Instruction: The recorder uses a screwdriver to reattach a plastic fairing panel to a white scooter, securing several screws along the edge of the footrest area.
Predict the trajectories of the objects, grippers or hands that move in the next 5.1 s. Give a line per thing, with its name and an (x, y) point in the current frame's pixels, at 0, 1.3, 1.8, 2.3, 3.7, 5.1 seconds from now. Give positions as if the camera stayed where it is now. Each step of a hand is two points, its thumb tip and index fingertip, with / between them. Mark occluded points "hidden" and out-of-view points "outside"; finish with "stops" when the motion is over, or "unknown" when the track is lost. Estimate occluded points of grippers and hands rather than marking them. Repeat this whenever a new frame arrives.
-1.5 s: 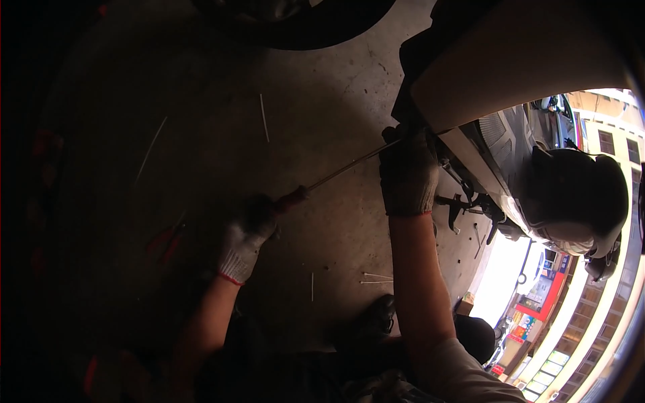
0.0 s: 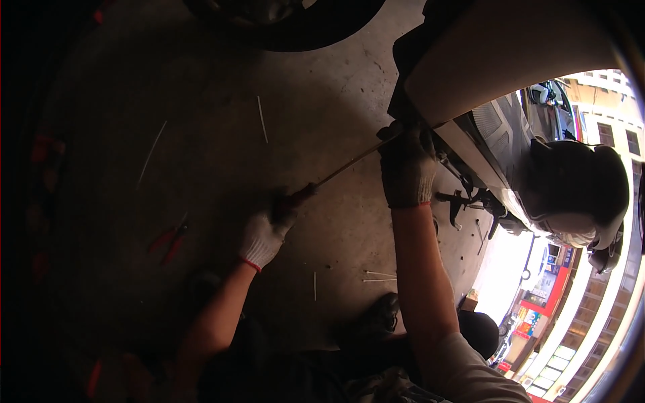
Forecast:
long red-handled screwdriver: (331, 175) (325, 169) (326, 174) (343, 190) (339, 174) (337, 187)
left hand: (293, 213)/(288, 200) (292, 199)/(293, 189) (281, 205)/(282, 203) (319, 223)/(317, 208) (411, 99)/(409, 57) (410, 81)/(404, 68)
right hand: (399, 129)/(398, 119) (415, 114)/(400, 112) (415, 114)/(401, 111) (413, 123)/(396, 123) (410, 116)/(398, 114) (402, 112)/(391, 110)

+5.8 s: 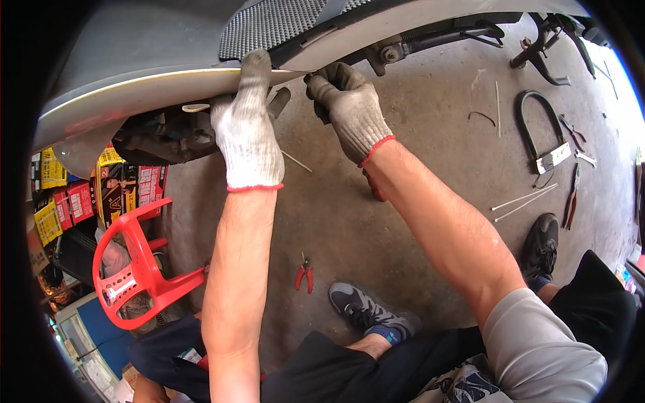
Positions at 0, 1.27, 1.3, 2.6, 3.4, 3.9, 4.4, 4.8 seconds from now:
long red-handled screwdriver: (371, 181) (355, 158) (354, 156) (347, 159) (339, 168) (334, 177) (335, 180) (342, 188)
left hand: (260, 61)/(247, 60) (263, 63)/(249, 62) (263, 62)/(248, 62) (338, 186)/(333, 165) (349, 191)/(354, 188) (346, 196)/(349, 194) (345, 199)/(350, 196) (346, 202)/(348, 200)

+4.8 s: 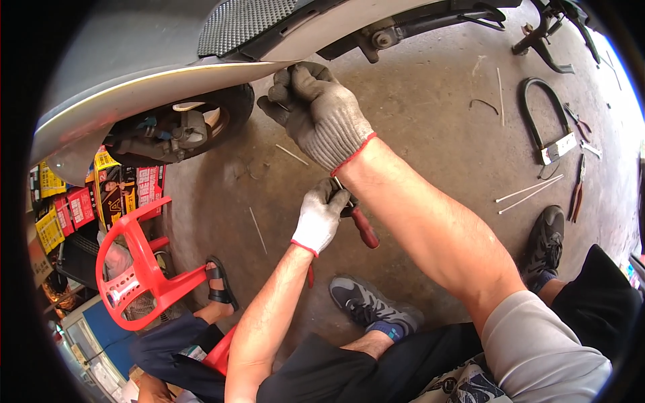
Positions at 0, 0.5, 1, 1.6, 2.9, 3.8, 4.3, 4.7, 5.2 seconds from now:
left hand: (344, 195)/(346, 194) (345, 195)/(348, 195) (346, 194)/(349, 194) (347, 193)/(351, 191) (254, 62)/(235, 58) (287, 100)/(281, 85) (276, 110)/(277, 97) (278, 103)/(277, 87) (277, 86)/(285, 77)

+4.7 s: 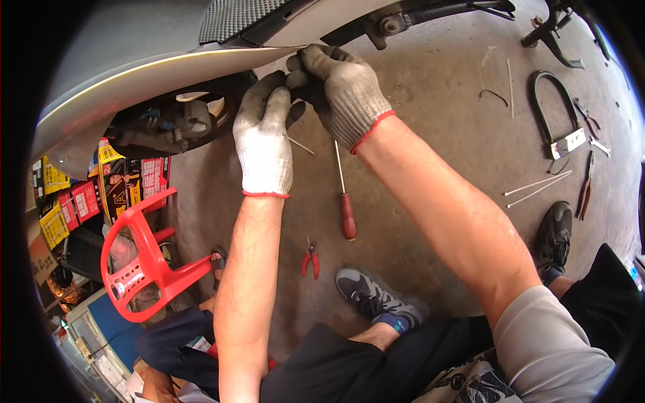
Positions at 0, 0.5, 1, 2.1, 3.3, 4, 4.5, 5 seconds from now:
long red-handled screwdriver: (342, 179) (342, 179) (342, 179) (342, 179) (342, 179) (347, 123) (343, 113) (329, 114)
left hand: (282, 91)/(281, 75) (280, 74)/(289, 65) (279, 75)/(289, 67) (288, 64)/(294, 57) (300, 56)/(303, 48) (300, 57)/(300, 46) (299, 56)/(299, 45) (301, 59)/(311, 52)
right hand: (306, 51)/(299, 52) (300, 53)/(290, 56) (304, 52)/(296, 52) (312, 52)/(301, 56) (335, 152)/(346, 134) (353, 135)/(343, 136) (350, 123)/(340, 124) (326, 121)/(323, 121)

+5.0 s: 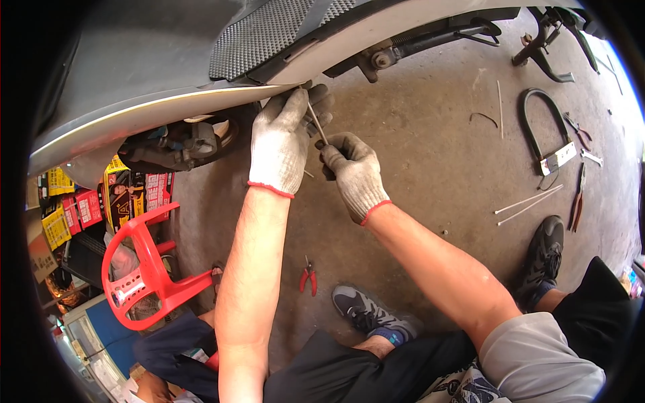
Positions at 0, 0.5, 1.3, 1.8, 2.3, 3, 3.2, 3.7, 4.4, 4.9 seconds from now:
long red-handled screwdriver: (326, 142) (321, 147) (322, 157) (323, 153) (306, 128) (296, 130) (290, 130) (284, 129) (310, 157) (290, 178)
small metal screw: hidden hidden (297, 86) (290, 88) (282, 86) (278, 85) (278, 85) (280, 85) (288, 82) (286, 86)
left hand: (300, 91)/(310, 83) (307, 94)/(312, 88) (286, 92)/(296, 80) (266, 94)/(284, 77) (276, 96)/(287, 79) (275, 97)/(287, 78) (272, 98)/(283, 74) (272, 90)/(286, 89) (285, 90)/(295, 94) (281, 90)/(291, 95)
right hand: (324, 147)/(321, 147) (317, 131)/(313, 139) (317, 128)/(309, 145) (313, 133)/(302, 145) (306, 135)/(300, 141) (290, 137)/(290, 143) (284, 137)/(283, 143) (280, 137)/(275, 137) (299, 132)/(288, 127) (283, 216)/(279, 221)

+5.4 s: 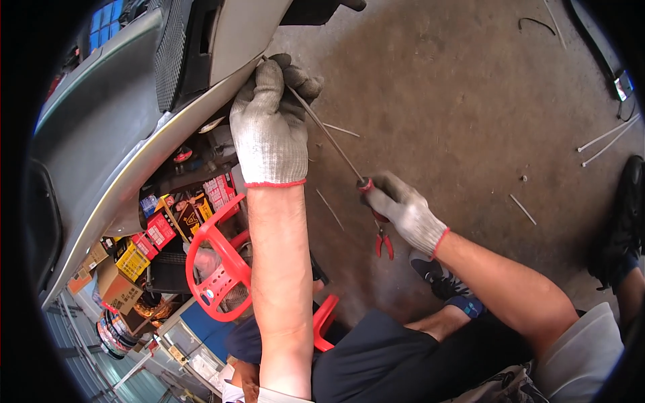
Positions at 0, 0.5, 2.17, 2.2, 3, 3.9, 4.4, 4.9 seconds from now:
long red-handled screwdriver: (341, 152) (352, 151) (347, 158) (347, 158) (306, 198) (378, 137) (330, 179) (344, 155)
right hand: (370, 189)/(364, 188) (409, 183)/(394, 196) (379, 222)/(385, 201) (377, 224)/(385, 203) (328, 261)/(322, 262) (416, 175)/(411, 179) (357, 231)/(353, 233) (373, 208)/(373, 192)

